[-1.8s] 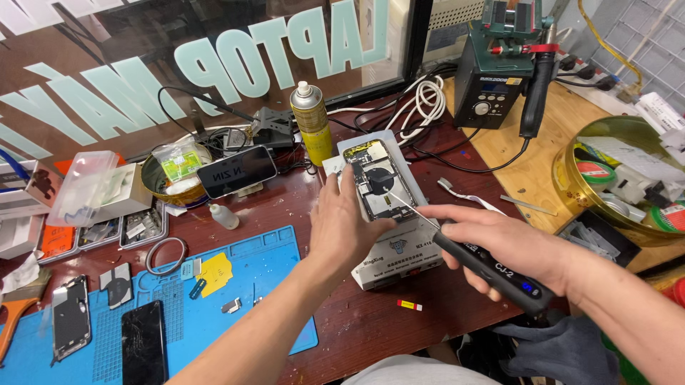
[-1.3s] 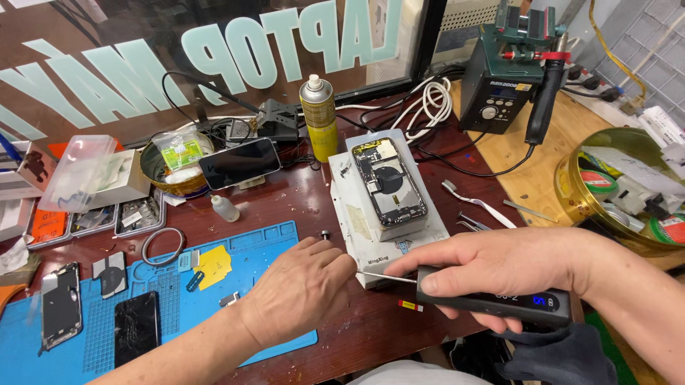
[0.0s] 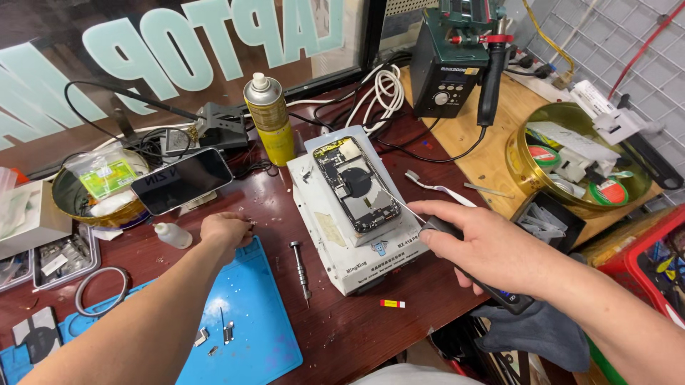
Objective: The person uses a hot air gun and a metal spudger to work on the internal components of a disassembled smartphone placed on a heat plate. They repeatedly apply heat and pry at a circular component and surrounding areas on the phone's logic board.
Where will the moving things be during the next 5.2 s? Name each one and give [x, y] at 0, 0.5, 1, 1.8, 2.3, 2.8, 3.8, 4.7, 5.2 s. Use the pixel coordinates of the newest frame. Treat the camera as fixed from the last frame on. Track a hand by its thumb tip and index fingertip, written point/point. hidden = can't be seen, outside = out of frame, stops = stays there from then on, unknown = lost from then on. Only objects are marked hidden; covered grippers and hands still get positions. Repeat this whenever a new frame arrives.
black electric glue-removal tool with thin metal rod: [473, 263] [465, 258] [456, 276] [462, 271] [465, 272] [464, 275] [456, 269] [460, 265] [463, 263]
left hand: [247, 226]/[247, 219] [307, 204]/[286, 189] [399, 223]/[330, 191] [397, 222]/[328, 193] [397, 221]/[330, 193] [397, 223]/[330, 195] [398, 223]/[330, 194] [398, 224]/[328, 191] [397, 225]/[331, 196]

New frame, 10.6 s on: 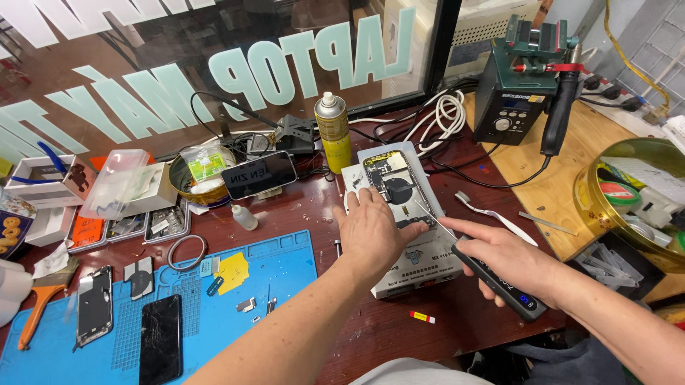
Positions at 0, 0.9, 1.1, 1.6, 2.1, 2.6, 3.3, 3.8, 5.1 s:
left hand: [427, 230]/[373, 200] [427, 230]/[371, 198] [426, 231]/[371, 201] [428, 231]/[371, 199] [428, 231]/[371, 198] [429, 232]/[372, 202] [428, 231]/[372, 200] [429, 231]/[372, 200] [350, 271]/[343, 265]
right hand: [451, 242]/[440, 221] [446, 244]/[434, 222] [448, 245]/[435, 222] [449, 244]/[435, 222] [452, 244]/[434, 221] [452, 238]/[429, 212] [449, 245]/[432, 222] [449, 244]/[433, 221] [442, 272]/[401, 254]

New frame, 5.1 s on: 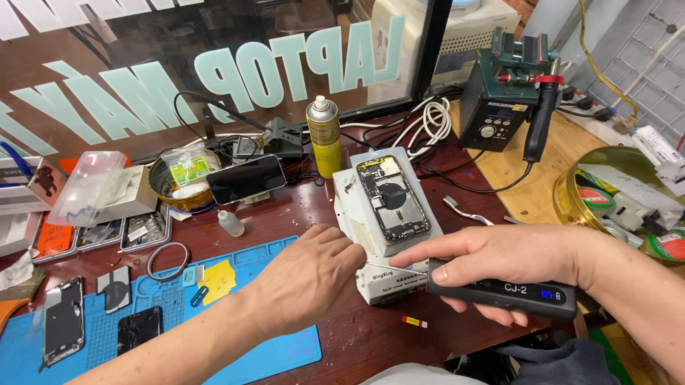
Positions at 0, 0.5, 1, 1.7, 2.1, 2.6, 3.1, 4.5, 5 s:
black electric glue-removal tool with thin metal rod: [497, 292] [432, 258] [461, 257] [494, 291] [485, 291] [499, 294] [452, 263] [452, 257] [459, 257]
left hand: [349, 276]/[342, 269] [325, 222]/[328, 214] [300, 197]/[297, 205] [283, 214]/[289, 217] [290, 210]/[289, 215] [301, 202]/[303, 201] [417, 239]/[357, 186] stops
right hand: [443, 276]/[399, 258] [383, 258]/[355, 219] [431, 244]/[423, 198] [449, 250]/[445, 218] [439, 251]/[432, 220] [461, 250]/[456, 219] [418, 222]/[412, 202] [418, 218]/[412, 197] [423, 218]/[415, 199]

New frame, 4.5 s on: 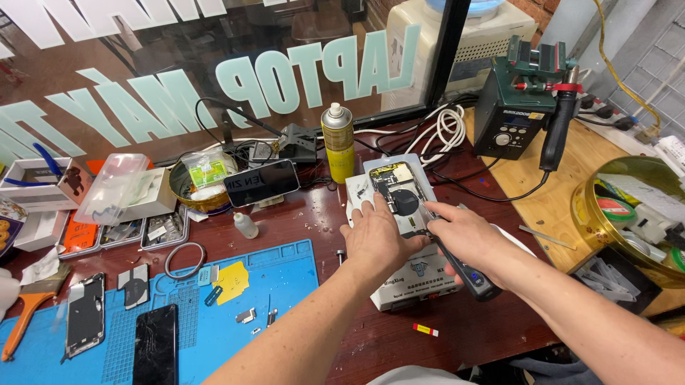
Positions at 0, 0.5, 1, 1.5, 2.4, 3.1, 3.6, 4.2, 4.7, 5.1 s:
black electric glue-removal tool with thin metal rod: [464, 264] [472, 264] [470, 265] [474, 263] [475, 260] [476, 258] [479, 251] [473, 259] [476, 260] [483, 257]
left hand: [429, 247]/[373, 196] [428, 247]/[372, 193] [429, 247]/[374, 196] [426, 248]/[406, 187] [428, 249]/[374, 187] [430, 251]/[374, 192] [430, 248]/[374, 192] [412, 219]/[380, 194] [428, 243]/[382, 199] [428, 245]/[382, 201]
right hand: [431, 224]/[425, 203] [436, 224]/[428, 206] [437, 222]/[432, 202] [441, 221]/[439, 199] [437, 222]/[427, 202] [429, 223]/[416, 202] [434, 218]/[421, 198] [435, 217]/[425, 198] stops

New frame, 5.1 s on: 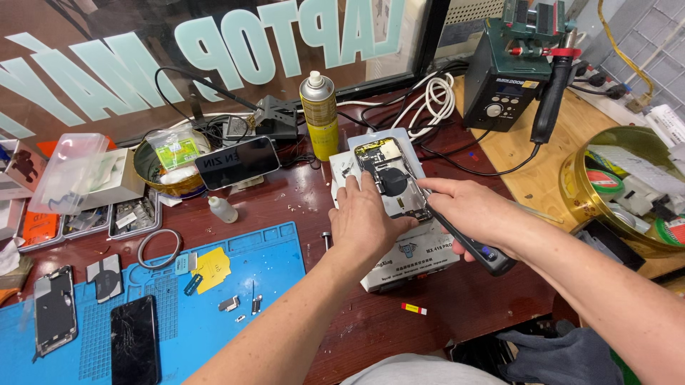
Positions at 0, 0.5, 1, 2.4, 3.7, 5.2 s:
black electric glue-removal tool with thin metal rod: [473, 240] [474, 237] [471, 238] [468, 240] [467, 243] [490, 228]

